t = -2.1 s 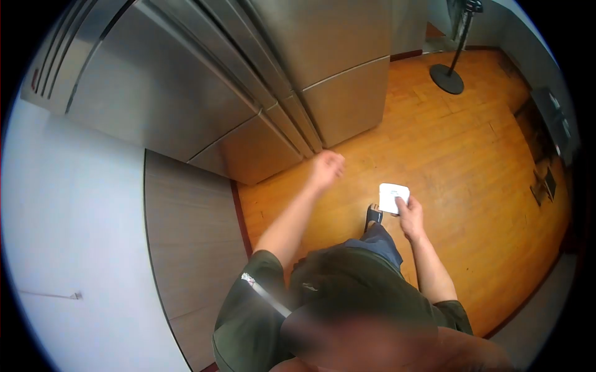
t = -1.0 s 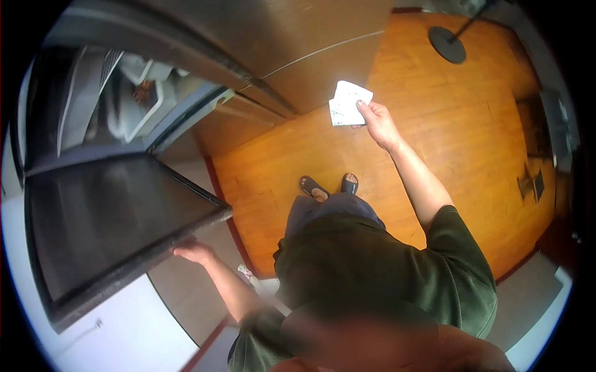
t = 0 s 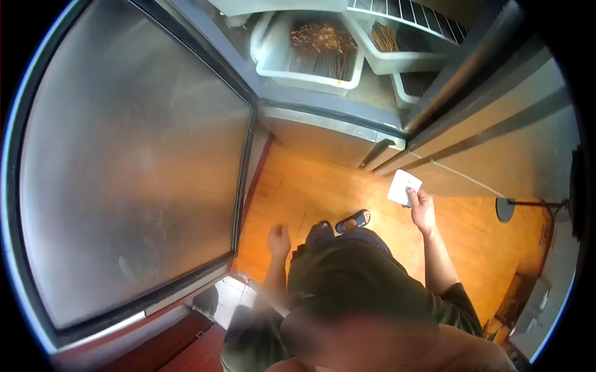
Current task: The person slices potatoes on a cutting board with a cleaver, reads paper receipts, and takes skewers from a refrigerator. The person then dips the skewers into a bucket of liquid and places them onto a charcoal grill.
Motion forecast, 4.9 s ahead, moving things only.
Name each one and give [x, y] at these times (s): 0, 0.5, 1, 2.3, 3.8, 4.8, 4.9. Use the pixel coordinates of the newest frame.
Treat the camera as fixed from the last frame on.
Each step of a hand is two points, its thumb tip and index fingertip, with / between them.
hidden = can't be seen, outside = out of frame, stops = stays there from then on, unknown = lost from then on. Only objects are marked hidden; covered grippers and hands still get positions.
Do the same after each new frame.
white paper receipts: [404, 188] [419, 184] [408, 192] [406, 193] [399, 198] stops
bunch of marinated red meat skewers: [319, 43] [319, 43] [328, 41] stops
left hand: [283, 226]/[282, 227] [324, 55]/[316, 56] [331, 57]/[324, 55] [330, 50]/[326, 51] [321, 42]/[323, 43] [326, 45]/[328, 45] [327, 44]/[328, 44]
right hand: [410, 190]/[405, 194] [423, 187]/[418, 186] [413, 194]/[408, 194] [410, 196]/[405, 197] [403, 200]/[399, 200] stops

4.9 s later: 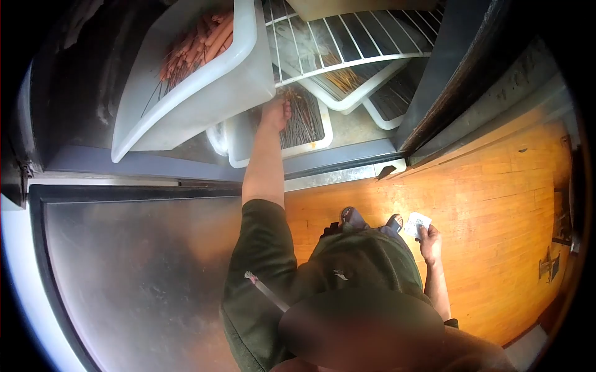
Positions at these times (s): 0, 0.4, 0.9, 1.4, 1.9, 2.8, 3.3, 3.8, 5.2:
white paper receipts: [417, 225] [418, 226] [422, 228] [420, 230] [419, 230] [409, 226] [341, 292] hidden outside
stainless steel refrigerator door: [144, 282] [144, 282] [144, 282] [144, 282] [144, 282] [144, 282] [144, 282] [222, 321] hidden
bunch of marinated red meat skewers: [283, 98] [282, 96] [283, 94] [268, 101] [273, 100] [260, 123] [309, 291] outside outside
left hand: [284, 100]/[285, 99] [296, 97]/[290, 99] [295, 93]/[290, 97] [269, 105]/[268, 106] [278, 104]/[279, 106] [268, 136]/[268, 142] [322, 312]/[317, 307] outside outside
right hand: [422, 226]/[418, 227] [422, 226]/[418, 228] [426, 229]/[422, 230] [424, 231]/[420, 232] [423, 232]/[419, 233] [414, 226]/[410, 227] [350, 288]/[351, 282] [272, 344]/[273, 340] outside

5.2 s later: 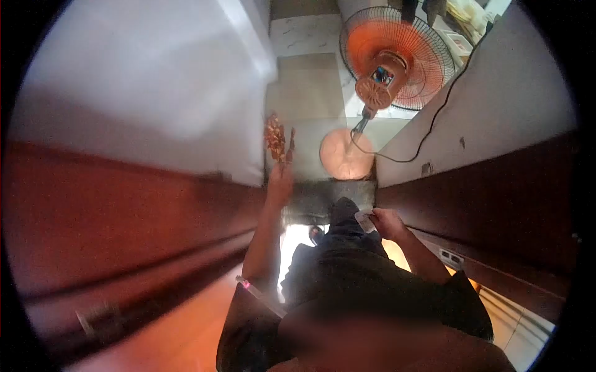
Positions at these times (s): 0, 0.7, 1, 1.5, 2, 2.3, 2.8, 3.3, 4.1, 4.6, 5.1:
white paper receipts: [366, 221] [284, 37] [315, 5] outside [478, 23] [505, 33] [487, 65] [467, 34] [464, 45] [450, 50] [450, 65]
bunch of marinated red meat skewers: [277, 143] [274, 44] [298, 29] [357, 13] [423, 18] [450, 23] [469, 29] [471, 29] [456, 36] [452, 49] [450, 66]
dark hanging cloth: [419, 9] [419, 9] [419, 9] [441, 13] [477, 53] [479, 47] [498, 63] [498, 63] [498, 63] hidden hidden
left hand: [288, 166]/[289, 167] [272, 59]/[272, 59] [291, 33]/[290, 35] [345, 13]/[344, 14] [415, 18]/[412, 20] [445, 25]/[444, 26] [468, 32]/[467, 33] [472, 32]/[471, 32] [463, 39]/[463, 40] [414, 48]/[412, 51] [413, 60]/[407, 61]
right hand: [370, 217]/[373, 216] [290, 36]/[292, 39] [319, 5]/[322, 7] outside [476, 19]/[484, 28] [504, 33]/[509, 34] [491, 66]/[489, 67] [465, 32]/[464, 34] [463, 43]/[464, 46] [452, 50]/[452, 52] [451, 66]/[451, 67]

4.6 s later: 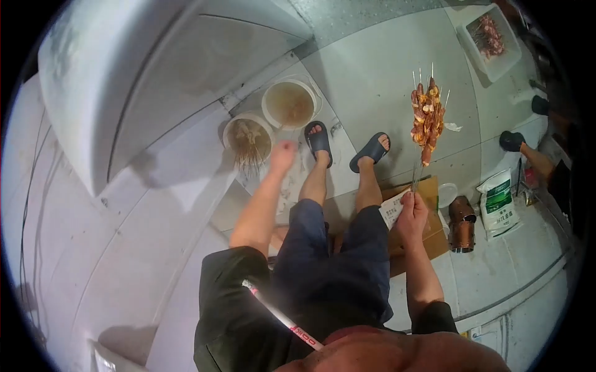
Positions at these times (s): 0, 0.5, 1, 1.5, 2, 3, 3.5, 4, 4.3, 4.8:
white paper receipts: [394, 208] [398, 196] [396, 197] [392, 201] [392, 202] [397, 219] [417, 280] [470, 345] [490, 323] hidden
bunch of marinated red meat skewers: [426, 123] [416, 131] [409, 132] [406, 135] [406, 134] [414, 133] [487, 204] [526, 316] [537, 296] hidden
bunch of pale meat skewers: hidden [298, 106] [298, 107] [298, 108] [304, 106] [296, 128] [370, 124] [535, 258] [557, 254] hidden
left hand: [293, 144]/[293, 145] [314, 107]/[304, 113] [292, 124]/[288, 123] [293, 120]/[288, 121] [303, 139]/[305, 137] [294, 169]/[297, 172] [330, 168]/[332, 167] [504, 277]/[497, 278] [539, 268]/[535, 268] unknown
right hand: [408, 192]/[403, 204] [406, 185]/[404, 192] [404, 186]/[402, 193] [400, 190]/[399, 197] [400, 190]/[399, 197] [408, 203]/[404, 209] [440, 269]/[429, 272] [486, 343]/[478, 338] [504, 320]/[497, 317] [543, 273]/[543, 266]

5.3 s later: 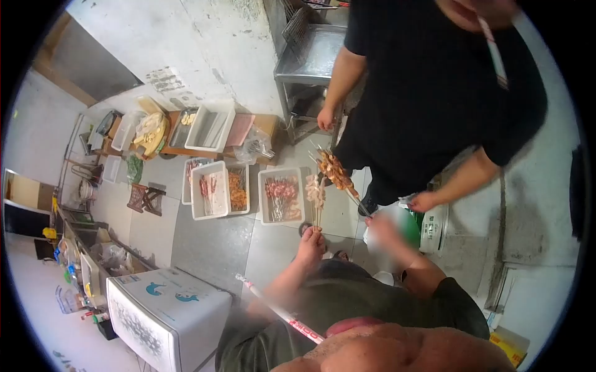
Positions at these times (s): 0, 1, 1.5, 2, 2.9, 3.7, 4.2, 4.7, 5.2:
white paper receipts: hidden [372, 99] [376, 65] [366, 46] [370, 42] [366, 38] stops
bunch of marinated red meat skewers: [337, 175] [365, 54] [364, 33] [341, 25] [339, 32] stops
bunch of pale meat skewers: [316, 193] [322, 75] [329, 50] [329, 53] [340, 49] stops
left hand: [317, 230]/[319, 230] [334, 93]/[335, 93] [343, 56]/[344, 57] [346, 53]/[348, 54] [365, 46]/[368, 51] [362, 36]/[365, 38] [362, 35]/[363, 35] stops
right hand: [365, 221]/[369, 225] [376, 83]/[376, 93] [376, 52]/[379, 61] [361, 37]/[364, 43] [360, 34]/[365, 40] [372, 36]/[372, 39] [367, 31]/[365, 36] stops

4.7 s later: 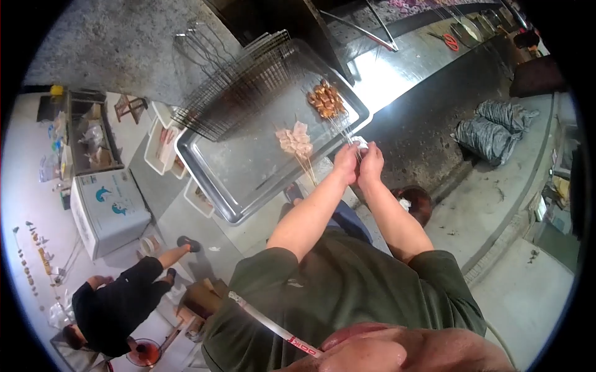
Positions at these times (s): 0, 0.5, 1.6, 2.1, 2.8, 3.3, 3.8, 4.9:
white paper receipts: [359, 144] [356, 147] [343, 148] [339, 152] [336, 151] [336, 152] hidden [461, 139]
bunch of marinated red meat skewers: [328, 102] [326, 104] [328, 108] [326, 110] [325, 111] [326, 113] [327, 113] [455, 93]
left hand: [357, 142]/[361, 143] [351, 141]/[354, 142] [349, 148]/[351, 147] [349, 154]/[350, 154] [343, 158]/[346, 156] [339, 156]/[344, 158] [340, 156]/[346, 155] [459, 142]/[461, 147]
right hand: [372, 144]/[365, 145] [366, 144]/[362, 145] [348, 142]/[350, 146] [342, 142]/[345, 147] [343, 141]/[345, 147] [347, 147]/[348, 152] [342, 149]/[344, 155] [473, 150]/[464, 144]

